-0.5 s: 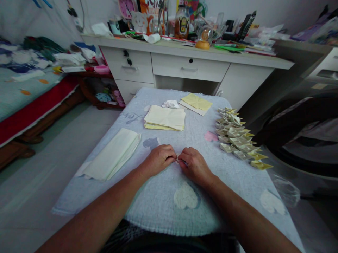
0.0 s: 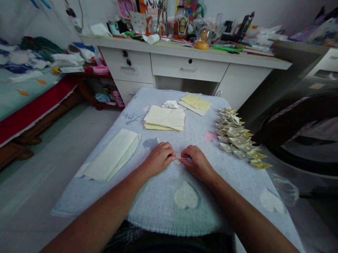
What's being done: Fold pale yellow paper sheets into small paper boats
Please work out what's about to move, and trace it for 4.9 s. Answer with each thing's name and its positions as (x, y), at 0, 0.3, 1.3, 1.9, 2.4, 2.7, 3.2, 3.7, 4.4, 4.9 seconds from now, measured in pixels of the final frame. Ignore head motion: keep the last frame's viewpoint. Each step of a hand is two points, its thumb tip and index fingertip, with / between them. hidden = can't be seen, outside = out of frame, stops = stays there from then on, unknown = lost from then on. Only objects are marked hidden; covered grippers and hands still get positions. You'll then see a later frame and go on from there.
small pale yellow folded paper boat: (177, 159) (178, 159) (178, 159) (178, 158) (179, 159) (180, 156) (179, 151) (180, 152) (182, 155) (183, 154)
left hand: (175, 157)/(173, 160) (175, 157)/(174, 159) (176, 153)/(174, 154) (178, 155)/(175, 153) (179, 158)/(178, 155) (180, 158)/(181, 151) (180, 154)/(177, 153) (181, 156)/(180, 154) (181, 158)/(183, 156) (180, 158)/(184, 156)
right hand: (180, 160)/(182, 160) (181, 159)/(182, 160) (181, 156)/(183, 159) (183, 156)/(185, 157) (182, 160)/(183, 155) (182, 159)/(183, 159) (181, 155)/(182, 155) (181, 154)/(184, 153) (186, 154)/(187, 156) (185, 153)/(187, 157)

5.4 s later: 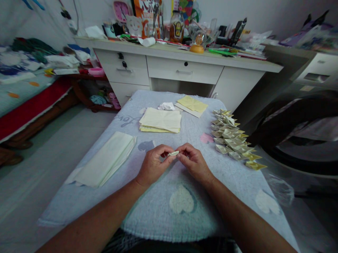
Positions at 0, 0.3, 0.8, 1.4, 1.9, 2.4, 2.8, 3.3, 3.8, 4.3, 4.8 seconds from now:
small pale yellow folded paper boat: (174, 154) (173, 154) (173, 155) (172, 157) (173, 156) (174, 156) (174, 158) (175, 161) (176, 156) stops
right hand: (177, 155)/(176, 155) (176, 156)/(176, 157) (180, 158)/(177, 157) (179, 159)/(177, 160) (177, 158)/(177, 158) (176, 159)/(179, 161) (177, 158)/(180, 161) (176, 159)/(180, 162) (172, 162)/(176, 158) (174, 161)/(179, 163) (182, 157)/(178, 157)

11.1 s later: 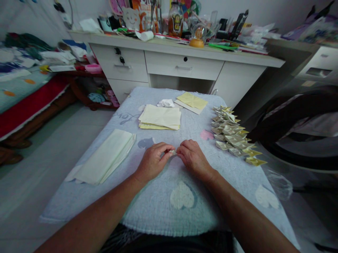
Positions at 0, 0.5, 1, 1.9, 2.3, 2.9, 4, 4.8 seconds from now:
right hand: (177, 154)/(177, 156) (177, 154)/(177, 156) (176, 156)/(179, 159) (176, 153)/(178, 156) (170, 159)/(175, 160) (171, 159)/(173, 163) (171, 161)/(177, 166) (172, 160)/(177, 167)

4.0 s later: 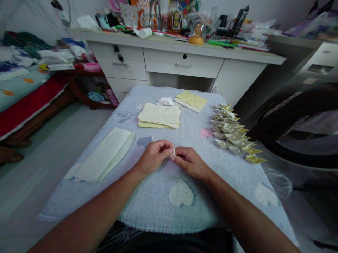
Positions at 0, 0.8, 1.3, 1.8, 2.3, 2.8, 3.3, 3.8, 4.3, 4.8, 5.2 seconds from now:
left hand: (175, 150)/(174, 151) (174, 151)/(172, 153) (175, 150)/(175, 151) (172, 147)/(171, 149) (174, 149)/(173, 152) (173, 152)/(175, 147) (174, 151)/(173, 145) (172, 149)/(171, 145) (166, 139)/(167, 143) (169, 141)/(170, 147) (170, 142)/(170, 148)
right hand: (170, 159)/(176, 164) (170, 158)/(176, 165) (172, 157)/(177, 163) (171, 157)/(177, 164) (172, 155)/(177, 164) (177, 149)/(176, 160) (173, 153)/(176, 151) (178, 154)/(177, 152) (185, 151)/(183, 148) (175, 156)/(177, 146) (174, 156)/(175, 149)

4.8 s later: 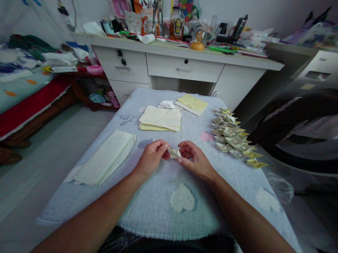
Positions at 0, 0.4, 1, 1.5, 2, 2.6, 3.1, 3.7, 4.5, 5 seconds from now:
left hand: (171, 144)/(171, 150) (172, 145)/(171, 151) (178, 156)/(176, 154) (178, 156)/(177, 156) (174, 154)/(174, 157) (172, 155)/(172, 157) (174, 156)/(173, 158) (174, 156)/(172, 158) (173, 153)/(170, 159) (173, 155)/(174, 151)
right hand: (177, 160)/(178, 149) (175, 159)/(176, 152) (178, 156)/(178, 154) (177, 156)/(179, 160) (176, 156)/(177, 161) (179, 155)/(179, 160) (178, 157)/(177, 160) (177, 157)/(177, 160) (183, 151)/(184, 158) (181, 152)/(181, 151)

